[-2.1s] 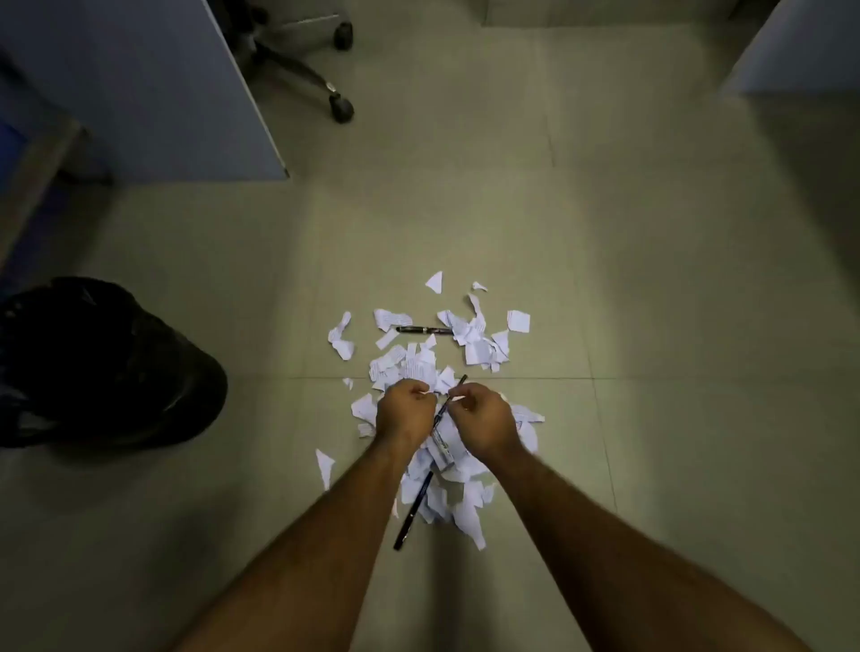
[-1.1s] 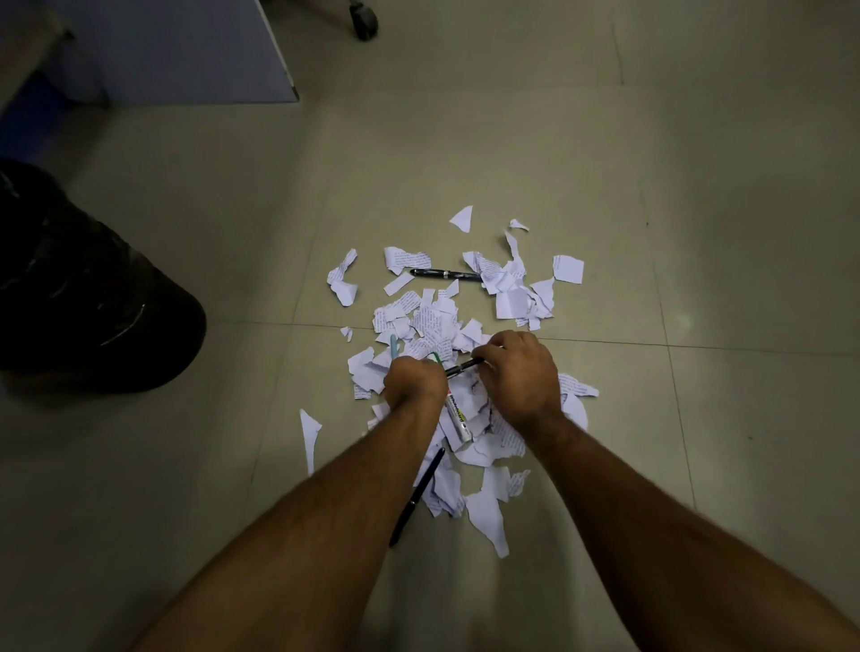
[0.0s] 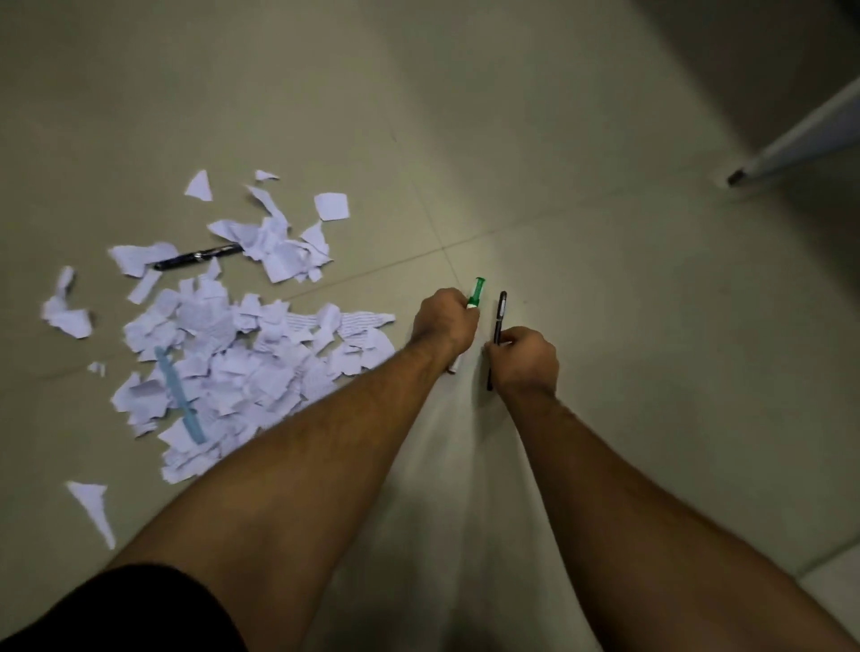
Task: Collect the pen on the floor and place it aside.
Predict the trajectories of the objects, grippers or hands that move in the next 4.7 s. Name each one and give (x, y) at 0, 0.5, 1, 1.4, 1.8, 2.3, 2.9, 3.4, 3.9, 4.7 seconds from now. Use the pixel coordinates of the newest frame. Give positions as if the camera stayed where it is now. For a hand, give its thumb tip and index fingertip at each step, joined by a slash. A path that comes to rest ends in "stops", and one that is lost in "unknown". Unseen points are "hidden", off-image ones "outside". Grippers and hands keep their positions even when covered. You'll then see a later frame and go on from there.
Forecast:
slim black pen: (496, 340) (500, 311) (493, 336) stops
light blue pen: (179, 395) (179, 395) (169, 377) (161, 362) (159, 324) (141, 312) (177, 304) (219, 280) (363, 300) (488, 330)
thick black pen with silver trim: (198, 255) (198, 255) (198, 255) (198, 255) (173, 264) (202, 278) (222, 280) (276, 289) (409, 302) (511, 346)
left hand: (477, 304)/(470, 309) (455, 301)/(447, 316) (183, 369)/(174, 375) (160, 359)/(151, 371) (139, 308)/(142, 321) (124, 296)/(123, 304) (177, 296)/(170, 301) (219, 287)/(217, 277) (357, 303)/(380, 290) (485, 343)/(498, 330)
right hand: (491, 345)/(495, 341) (486, 322)/(487, 320) (240, 340)/(233, 332) (202, 297)/(198, 287) (182, 271)/(170, 257) (197, 290)/(195, 276) (221, 290)/(221, 272) (254, 277)/(258, 281) (396, 284)/(413, 285) (509, 327)/(523, 331)

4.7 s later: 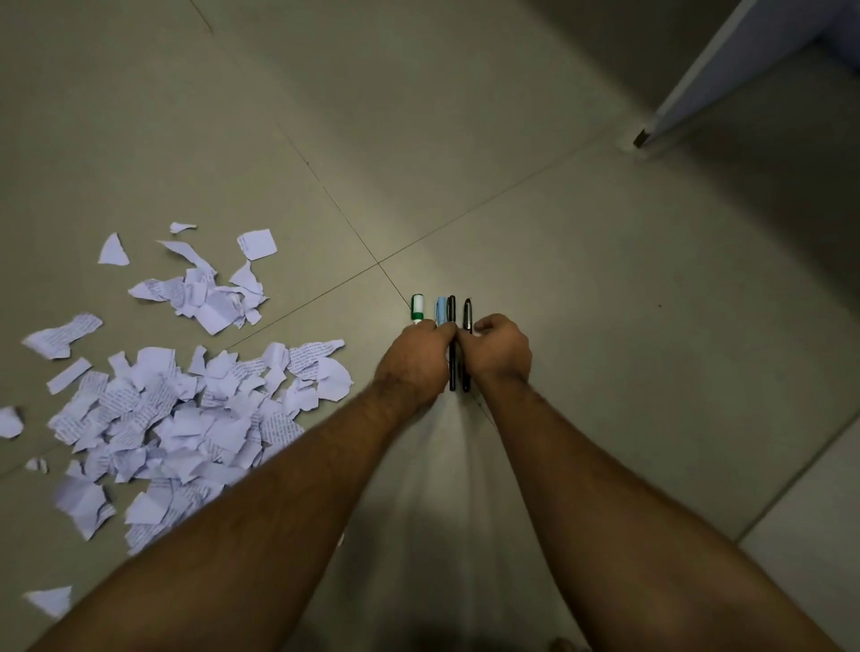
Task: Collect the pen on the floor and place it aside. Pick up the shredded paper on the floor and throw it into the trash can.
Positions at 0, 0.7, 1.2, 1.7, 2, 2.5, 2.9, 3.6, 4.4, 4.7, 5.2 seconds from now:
black pen with metal clip: (225, 565) (225, 565) (218, 581) (225, 474) (309, 379) (485, 353) (475, 342) hidden hidden hidden (461, 357)
left hand: (438, 348)/(449, 332) (191, 456)/(192, 449) (182, 557)/(169, 530) (121, 514)/(138, 492) (277, 416)/(262, 393) (411, 398)/(395, 336) (403, 388)/(382, 343) outside outside outside (139, 505)/(94, 485)
right hand: (459, 327)/(474, 328) (214, 473)/(209, 460) (220, 560)/(206, 551) (227, 485)/(232, 472) (309, 397)/(316, 389) (483, 366)/(488, 365) (446, 359)/(446, 355) outside outside outside (134, 468)/(135, 442)

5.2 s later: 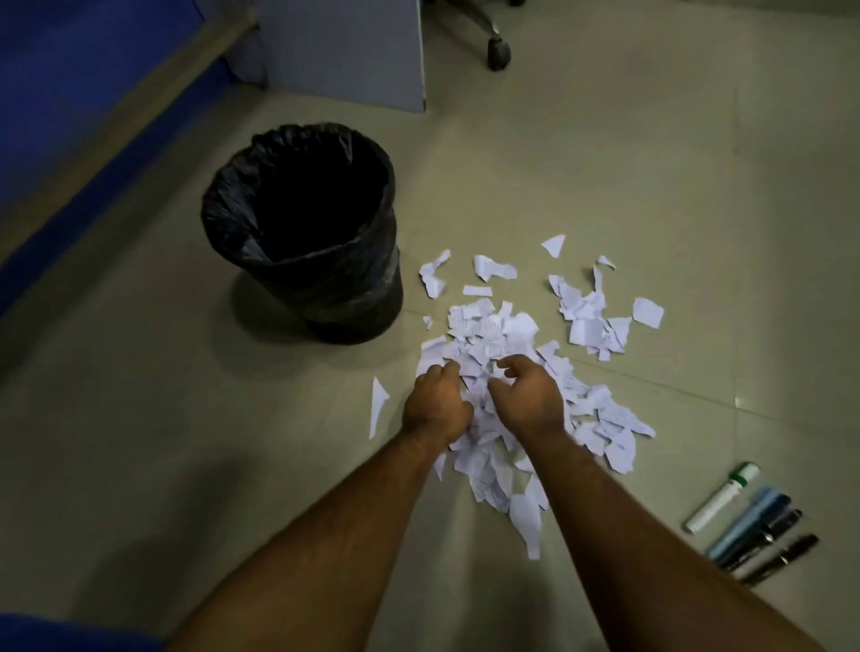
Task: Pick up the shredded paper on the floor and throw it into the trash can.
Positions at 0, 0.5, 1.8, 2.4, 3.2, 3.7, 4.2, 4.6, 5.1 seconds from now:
handful of torn white paper: hidden (510, 408) (344, 162) (300, 243) hidden hidden hidden hidden hidden
handful of torn white paper: hidden hidden hidden hidden (538, 393) (533, 403) (539, 349) (384, 144) (312, 244)
left hand: (468, 401)/(455, 365) (500, 411)/(499, 380) (311, 152)/(326, 144) (289, 186)/(302, 171) (530, 402)/(528, 377) (517, 403)/(519, 393) (500, 342)/(515, 344) (345, 147)/(361, 150) (281, 183)/(299, 183)
right hand: (493, 382)/(499, 367) (513, 418)/(533, 388) (364, 160)/(365, 156) (322, 186)/(308, 168) (538, 416)/(549, 396) (540, 412)/(541, 395) (566, 356)/(556, 373) (395, 130)/(398, 173) (321, 185)/(319, 178)

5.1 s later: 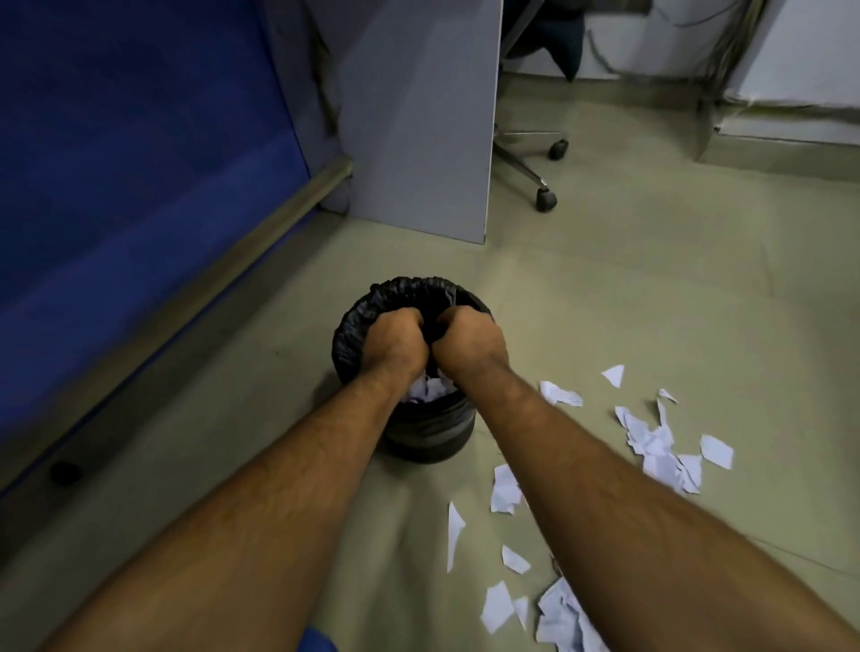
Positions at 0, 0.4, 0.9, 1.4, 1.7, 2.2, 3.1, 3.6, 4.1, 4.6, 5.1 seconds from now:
handful of torn white paper: hidden hidden (622, 517) (605, 529) (610, 507) (517, 319) hidden hidden hidden hidden hidden
handful of torn white paper: hidden hidden hidden hidden hidden hidden hidden (599, 613) (591, 582) (586, 548) (534, 349)
left hand: (408, 335)/(420, 334) (557, 387)/(565, 375) (622, 546)/(604, 485) (600, 534)/(594, 529) (594, 501)/(591, 497) (513, 330)/(510, 332) (491, 358)/(503, 349) (605, 651)/(582, 558) (585, 587)/(578, 570) (563, 530)/(557, 523) (510, 336)/(505, 342)
right hand: (443, 341)/(438, 332) (588, 375)/(584, 366) (620, 542)/(640, 508) (622, 546)/(612, 540) (630, 518)/(620, 508) (530, 334)/(527, 327) (513, 354)/(504, 341) (627, 608)/(624, 586) (601, 590)/(601, 547) (614, 555)/(609, 555) (548, 348)/(544, 355)

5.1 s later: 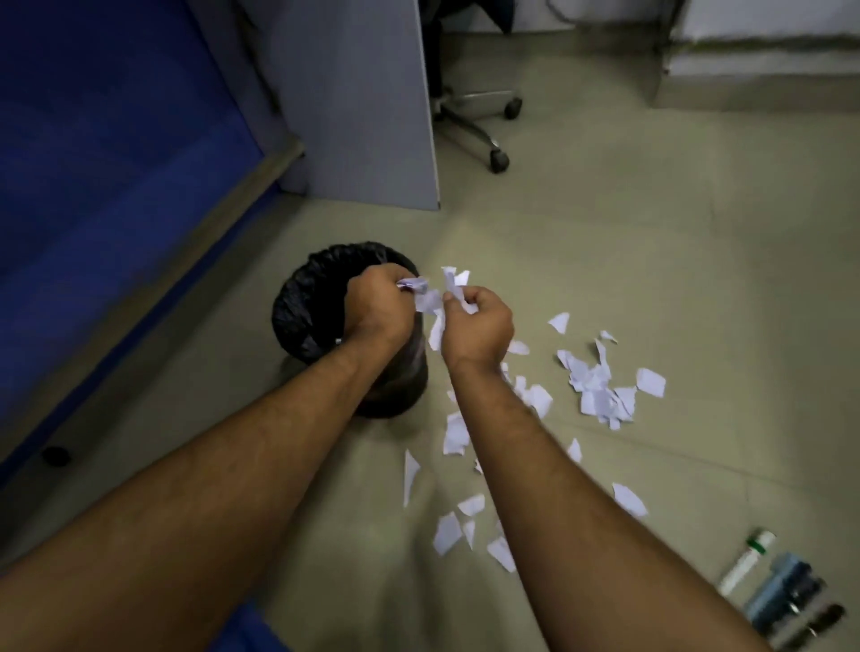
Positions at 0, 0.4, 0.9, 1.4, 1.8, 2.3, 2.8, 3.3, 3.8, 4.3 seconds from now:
handful of torn white paper: (438, 294) (352, 295) hidden hidden hidden hidden hidden hidden hidden hidden
handful of torn white paper: hidden hidden hidden (505, 518) (512, 507) (538, 501) (531, 507) (522, 505) (521, 428) (377, 280)
left hand: (417, 285)/(416, 292) (343, 292)/(344, 301) (395, 296)/(405, 296) (480, 507)/(467, 471) (499, 515)/(486, 477) (522, 513)/(522, 483) (522, 561)/(531, 468) (523, 509)/(511, 501) (490, 420)/(497, 421) (356, 277)/(368, 280)
right hand: (453, 293)/(452, 300) (360, 301)/(362, 303) (418, 280)/(411, 264) (509, 533)/(520, 502) (509, 523)/(523, 490) (549, 532)/(552, 512) (522, 529)/(543, 465) (540, 512)/(536, 510) (530, 435)/(526, 444) (388, 279)/(392, 293)

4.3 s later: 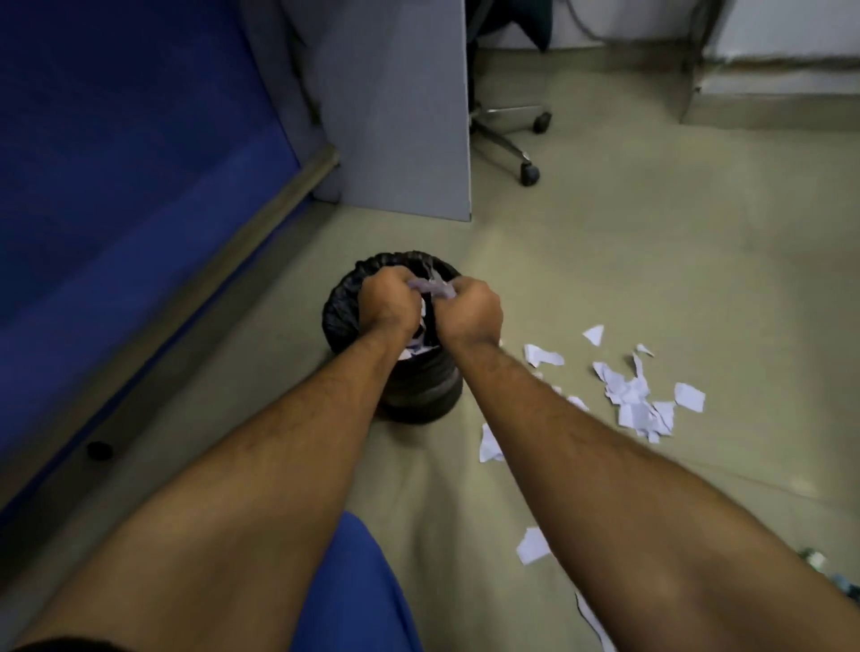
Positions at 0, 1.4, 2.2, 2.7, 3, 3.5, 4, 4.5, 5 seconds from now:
handful of torn white paper: hidden (603, 579) (568, 483) (559, 475) (569, 500) (564, 497) (570, 487) (522, 334) (398, 300)
left hand: (409, 283)/(419, 286) (611, 626)/(600, 526) (570, 496)/(552, 455) (550, 471)/(551, 443) (572, 524)/(548, 458) (550, 525)/(550, 509) (545, 476)/(545, 472) (501, 325)/(504, 321) (387, 303)/(387, 306)
right hand: (441, 286)/(443, 299) (618, 583)/(648, 541) (583, 488)/(596, 462) (569, 475)/(565, 453) (568, 524)/(586, 490) (573, 509)/(572, 491) (590, 505)/(582, 498) (538, 357)/(540, 352) (418, 310)/(410, 307)

